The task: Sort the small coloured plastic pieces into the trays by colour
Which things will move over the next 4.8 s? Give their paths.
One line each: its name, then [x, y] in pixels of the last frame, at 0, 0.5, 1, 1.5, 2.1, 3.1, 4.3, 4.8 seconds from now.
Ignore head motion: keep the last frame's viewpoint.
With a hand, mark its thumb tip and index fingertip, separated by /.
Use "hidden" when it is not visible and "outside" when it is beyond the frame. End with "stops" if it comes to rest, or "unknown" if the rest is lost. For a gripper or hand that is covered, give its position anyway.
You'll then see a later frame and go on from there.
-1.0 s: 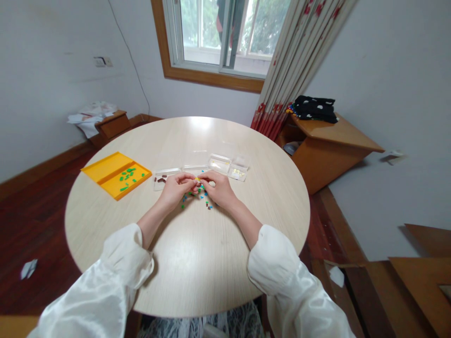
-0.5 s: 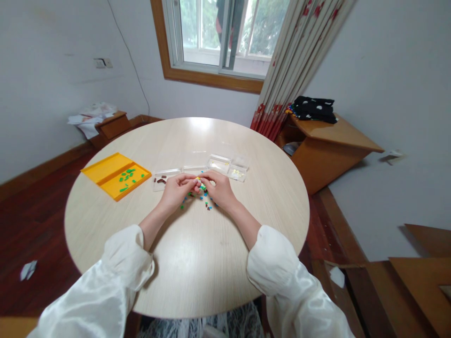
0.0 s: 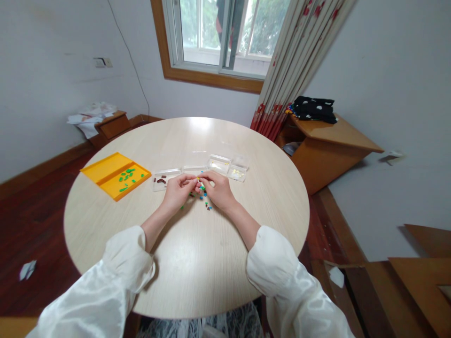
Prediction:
left hand: [202, 179]/[198, 179] [200, 179]/[199, 176] [200, 179]/[198, 176] [199, 178]/[196, 177] [200, 177]/[196, 175] [197, 176]/[197, 176] [198, 178]/[201, 177] [194, 174]/[195, 174]

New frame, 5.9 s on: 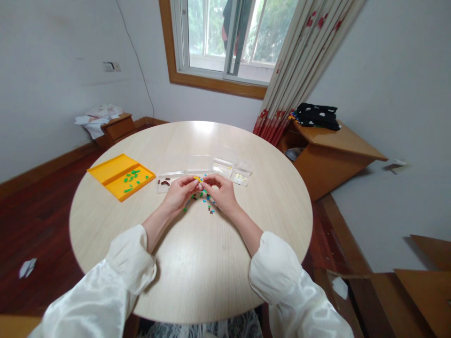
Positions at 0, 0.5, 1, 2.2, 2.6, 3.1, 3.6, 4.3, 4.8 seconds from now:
yellow plastic piece: [198, 178] [199, 179] [199, 180] [197, 177] [200, 183] [201, 184] [202, 185] [201, 184] [196, 188]
left hand: [201, 182]/[199, 180] [200, 180]/[199, 180] [200, 181]/[201, 183] [198, 180]/[195, 177] [203, 183]/[200, 186] [204, 186]/[203, 189] [205, 186]/[204, 189] [202, 180]/[202, 190] [197, 184]/[200, 182]
right hand: [201, 183]/[201, 181] [202, 182]/[201, 181] [202, 184]/[199, 183] [212, 180]/[206, 179] [202, 184]/[200, 185] [200, 184]/[200, 185] [200, 183]/[202, 187] [203, 185]/[201, 188] [208, 174]/[211, 182]

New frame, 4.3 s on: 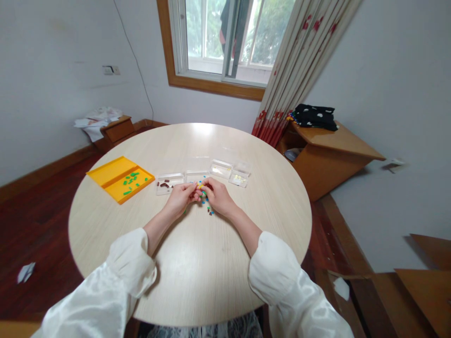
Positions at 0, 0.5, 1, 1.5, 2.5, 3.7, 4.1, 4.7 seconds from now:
yellow plastic piece: [200, 186] [196, 190] [196, 195] [195, 194] [199, 191] [221, 171] stops
left hand: [201, 182]/[202, 191] [197, 186]/[199, 184] [195, 187]/[204, 185] [187, 177]/[203, 179] [186, 175]/[202, 180] [180, 175]/[178, 179] [175, 176]/[172, 185] [181, 189]/[182, 189]
right hand: [203, 187]/[201, 189] [207, 176]/[210, 184] [203, 186]/[198, 187] [195, 196]/[189, 194] [203, 192]/[198, 193] [230, 165]/[225, 163] [216, 180]/[211, 180] [204, 190]/[200, 184]

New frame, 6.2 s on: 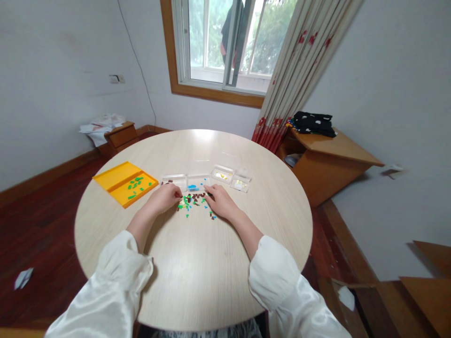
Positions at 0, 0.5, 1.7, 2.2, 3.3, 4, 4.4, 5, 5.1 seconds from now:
brown plastic piece: [180, 197] [179, 196] [177, 175] [171, 171] [170, 184] hidden hidden hidden hidden
tiny pale yellow plastic piece: hidden hidden hidden hidden hidden [212, 193] [213, 194] [216, 183] [218, 177]
left hand: [180, 198]/[182, 199] [180, 197]/[181, 200] [178, 177]/[175, 173] [176, 172]/[171, 169] [165, 172]/[168, 182] [184, 186]/[180, 193] stops
right hand: [205, 196]/[202, 187] [205, 196]/[203, 187] [205, 197]/[202, 187] [205, 197]/[202, 187] [204, 198]/[201, 188] [212, 191]/[206, 188] [216, 197]/[212, 198] [217, 185]/[213, 186] [220, 180]/[216, 180]

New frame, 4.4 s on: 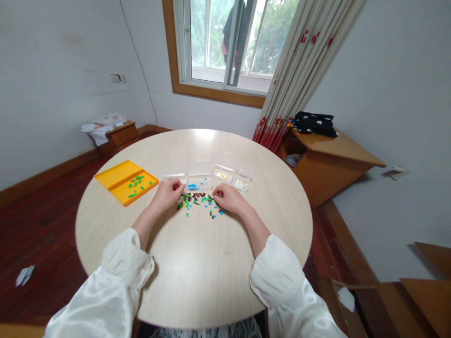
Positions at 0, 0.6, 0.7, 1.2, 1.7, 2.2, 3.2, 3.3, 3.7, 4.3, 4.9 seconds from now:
tiny pale yellow plastic piece: [213, 193] [216, 183] [218, 177] [226, 174] [224, 175] [226, 173] hidden hidden hidden hidden hidden
small blue plastic piece: hidden hidden hidden hidden hidden hidden hidden hidden [222, 178] [215, 182] [200, 190]
left hand: [185, 185]/[181, 193] [185, 186]/[181, 193] [186, 186]/[182, 193] [186, 186]/[181, 193] [186, 186]/[181, 193] [186, 186]/[181, 193] [186, 186]/[182, 193] [186, 186]/[182, 193] [187, 186]/[182, 194] [189, 187]/[186, 192] [202, 190]/[200, 195]
right hand: [216, 197]/[212, 197] [217, 185]/[213, 186] [220, 180]/[216, 179] [227, 174]/[228, 174] [226, 173]/[228, 176] [227, 174]/[224, 171] [232, 172]/[228, 185] [232, 172]/[229, 184] [222, 176]/[222, 179] [215, 181]/[215, 187] [199, 194]/[196, 195]

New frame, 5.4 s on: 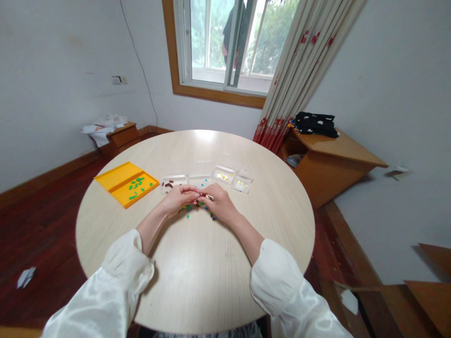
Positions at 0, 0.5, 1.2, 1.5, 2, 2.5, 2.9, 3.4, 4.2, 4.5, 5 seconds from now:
small blue plastic piece: hidden [206, 205] [205, 207] [204, 207] [206, 192] stops
left hand: [202, 195]/[200, 193] [196, 189]/[195, 187] [196, 189]/[193, 185] [196, 189]/[193, 185] [200, 191]/[197, 189] [205, 194]/[203, 192] [206, 193]/[203, 191] stops
right hand: [199, 198]/[194, 195] [208, 205]/[205, 206] [208, 208]/[204, 211] [206, 208]/[202, 211] [207, 194]/[204, 193] [204, 193]/[202, 192] [204, 191]/[202, 192] [205, 191]/[203, 194] [206, 191]/[203, 193] [206, 191]/[202, 194] [205, 192]/[198, 191]

